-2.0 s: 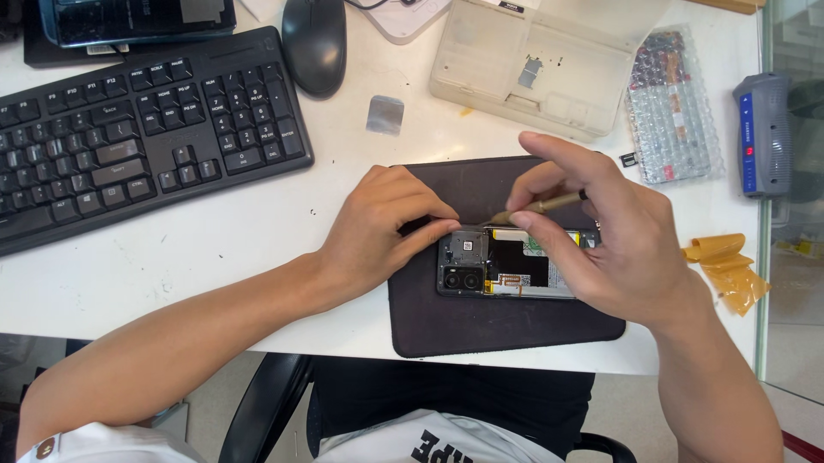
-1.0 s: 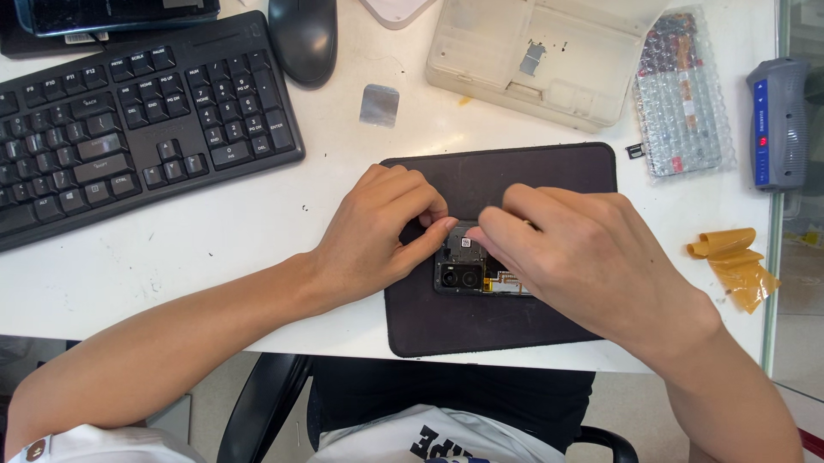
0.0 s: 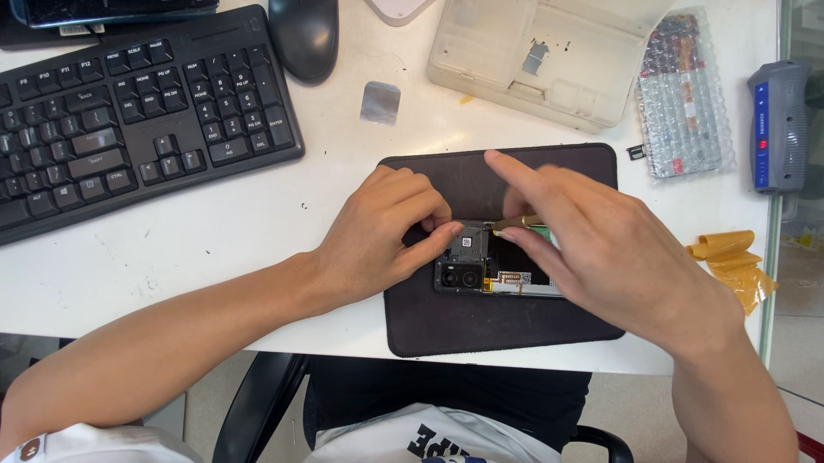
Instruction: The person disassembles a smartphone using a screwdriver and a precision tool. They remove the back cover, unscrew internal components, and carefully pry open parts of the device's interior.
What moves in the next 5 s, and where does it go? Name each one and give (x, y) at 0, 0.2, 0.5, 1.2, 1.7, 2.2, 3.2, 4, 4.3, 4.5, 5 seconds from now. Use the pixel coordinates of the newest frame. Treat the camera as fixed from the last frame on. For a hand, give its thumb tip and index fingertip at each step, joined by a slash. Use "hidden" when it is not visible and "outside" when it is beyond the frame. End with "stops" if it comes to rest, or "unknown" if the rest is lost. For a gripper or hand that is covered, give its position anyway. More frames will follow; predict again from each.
gold precision screwdriver: (521, 223) (544, 211) (526, 217) (525, 241) hidden hidden (528, 248) stops
left hand: (460, 236)/(438, 237) (460, 242)/(452, 233) (463, 249)/(463, 233) (452, 238)/(448, 229) (452, 242)/(445, 236) (451, 250)/(448, 239) (458, 265)/(453, 254) (455, 268)/(457, 257) (460, 280)/(465, 267) (462, 276)/(468, 267) (453, 266)/(472, 264)
right hand: (507, 246)/(489, 163) (532, 226)/(537, 144) (515, 230)/(514, 151) (510, 258)/(497, 191) (495, 280)/(485, 263) (475, 276)/(465, 218) (518, 267)/(508, 196) (523, 261)/(511, 190) (521, 258)/(510, 186) (519, 258)/(508, 189) (520, 263)/(508, 194)

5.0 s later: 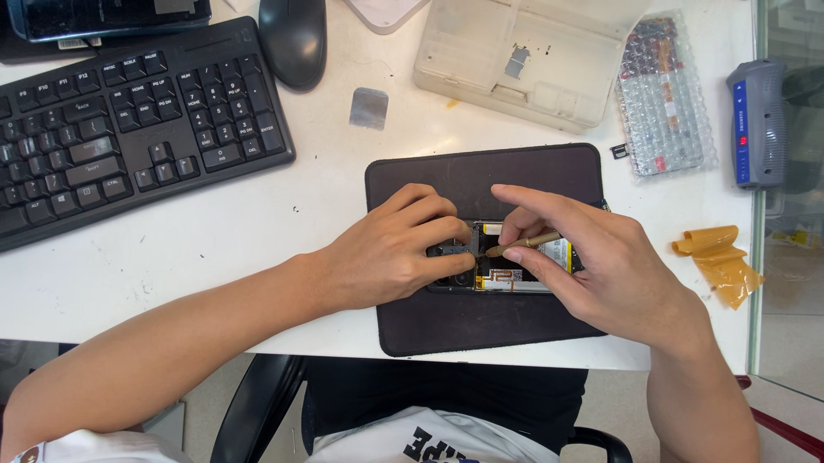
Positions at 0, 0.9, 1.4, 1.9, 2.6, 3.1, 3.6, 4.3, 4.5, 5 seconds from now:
gold precision screwdriver: (523, 244) (508, 260) (524, 256) (527, 253) (530, 244) (526, 239) (506, 245) (482, 251) (476, 253) (458, 258)
left hand: (447, 266)/(465, 263) (451, 272)/(466, 265) (452, 272)/(466, 267) (453, 273)/(467, 269) (454, 274)/(466, 261) (461, 273)/(463, 260) (443, 241)/(439, 233) (437, 245)/(430, 234) (438, 244)/(431, 231) (437, 262)/(434, 251)
right hand: (511, 260)/(498, 193) (509, 279)/(467, 229) (513, 277)/(478, 221) (513, 270)/(487, 211) (521, 261)/(504, 195) (518, 255)/(515, 180) (494, 262)/(491, 189) (473, 281)/(417, 245) (453, 270)/(414, 225) (459, 274)/(435, 211)

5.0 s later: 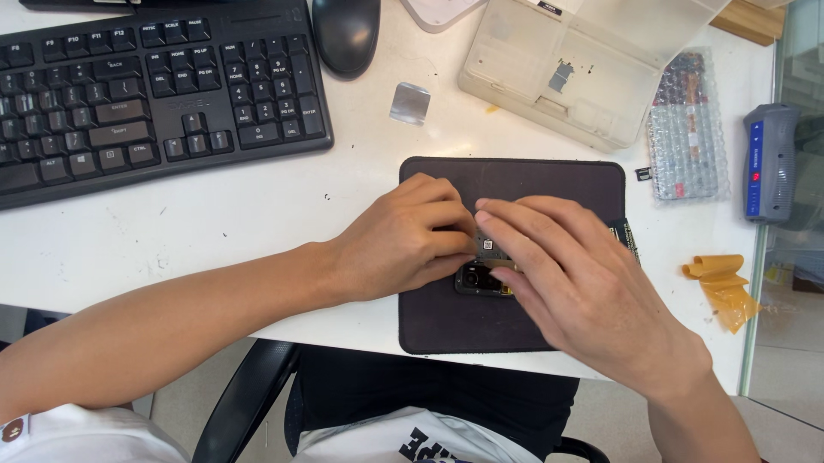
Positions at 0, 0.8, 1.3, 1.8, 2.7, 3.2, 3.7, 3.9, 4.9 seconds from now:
gold precision screwdriver: (497, 264) (508, 260) hidden hidden (538, 264) (559, 254) (690, 237) (712, 236) (797, 237)
left hand: (465, 267)/(464, 256) (457, 271)/(470, 267) (453, 269)/(469, 267) (454, 270)/(473, 269) (463, 271)/(472, 261) (471, 278)/(478, 267) (469, 269)/(470, 267) (475, 281)/(467, 269) (642, 78)/(639, 76)
right hand: (493, 280)/(483, 215) (497, 280)/(493, 215) (502, 275)/(488, 227) (517, 287)/(490, 235) (528, 280)/(525, 212) (546, 267)/(559, 192) (665, 237)/(740, 171) (688, 236)/(773, 172) (757, 233)/outside

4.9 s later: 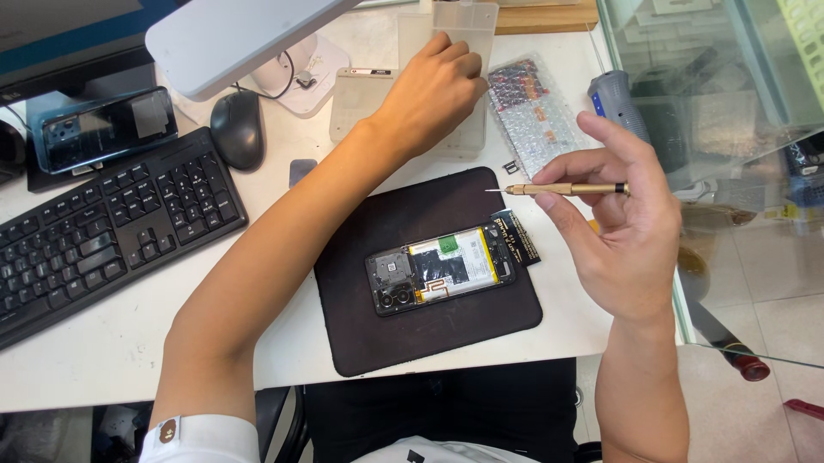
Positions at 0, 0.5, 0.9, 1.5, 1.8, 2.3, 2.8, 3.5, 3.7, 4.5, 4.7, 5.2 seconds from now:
gold precision screwdriver: (561, 189) (547, 193) (408, 272) (374, 269) (367, 273) (357, 281) (345, 289) hidden hidden hidden hidden (394, 271)
opened smartphone with exposed battery: (440, 269) (440, 269) (440, 269) (427, 276) (423, 277) (421, 276) (413, 279) (413, 278) (412, 279) (407, 280) (406, 280) (394, 278)
left hand: (466, 99)/(464, 98) (452, 105)/(460, 93) (358, 346)/(351, 245) (367, 337)/(353, 265) (364, 335)/(355, 265) (367, 336)/(355, 262) (371, 331)/(357, 258) (376, 335)/(353, 281) (375, 335)/(354, 286) (377, 334)/(352, 285) (378, 334)/(353, 287) (362, 296)/(356, 273)
right hand: (540, 195)/(585, 127) (531, 198)/(564, 132) (406, 284)/(393, 235) (375, 276)/(358, 231) (350, 295)/(368, 282) (347, 301)/(295, 257) (370, 298)/(308, 252) (360, 296)/(299, 270) (360, 293)/(301, 267) (367, 312)/(311, 284) (362, 319)/(319, 282) (393, 286)/(358, 237)

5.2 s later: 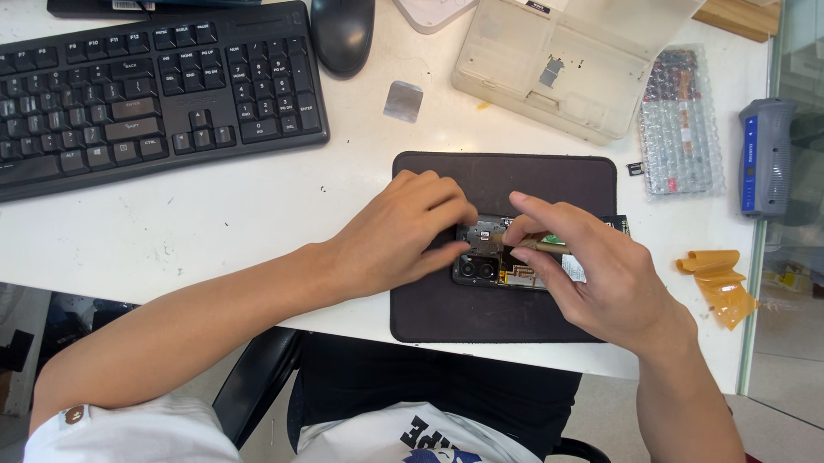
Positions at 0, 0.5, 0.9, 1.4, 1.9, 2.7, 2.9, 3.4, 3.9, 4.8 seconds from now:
gold precision screwdriver: (536, 246) (544, 239) (529, 255) (500, 259) (492, 258) (478, 256) (499, 256) (523, 233) (509, 254) hidden
left hand: (465, 256)/(468, 230) (462, 250)/(457, 235) (449, 194)/(442, 194) (458, 234)/(443, 219) (453, 244)/(439, 224) (464, 245)/(453, 239) (459, 246)/(447, 238) (462, 261)/(461, 248) (457, 245)/(450, 231) (446, 243)/(448, 236)
right hand: (517, 259)/(516, 196) (527, 249)/(537, 181) (515, 268)/(519, 199) (492, 272)/(482, 205) (465, 286)/(429, 231) (469, 282)/(460, 202) (489, 275)/(472, 201) (510, 251)/(524, 173) (496, 267)/(495, 202) (464, 305)/(437, 246)

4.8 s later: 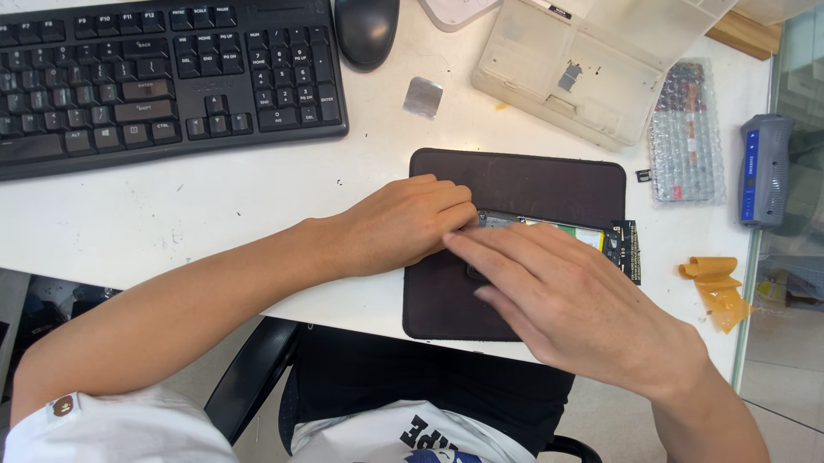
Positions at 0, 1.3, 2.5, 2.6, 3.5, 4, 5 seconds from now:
gold precision screwdriver: hidden (548, 256) (605, 233) (622, 230) (665, 249) (679, 250) (597, 279)
left hand: (459, 239)/(461, 231) (467, 265)/(458, 252) (464, 270)/(458, 263) (449, 268)/(447, 266) (544, 158)/(540, 149) (656, 56)/(654, 56) (476, 296)/(536, 214)
right hand: (482, 299)/(458, 239) (532, 270)/(545, 194) (588, 244)/(616, 167) (605, 237)/(639, 165) (646, 257)/(691, 193) (656, 255)/(706, 193) (573, 282)/(627, 237)

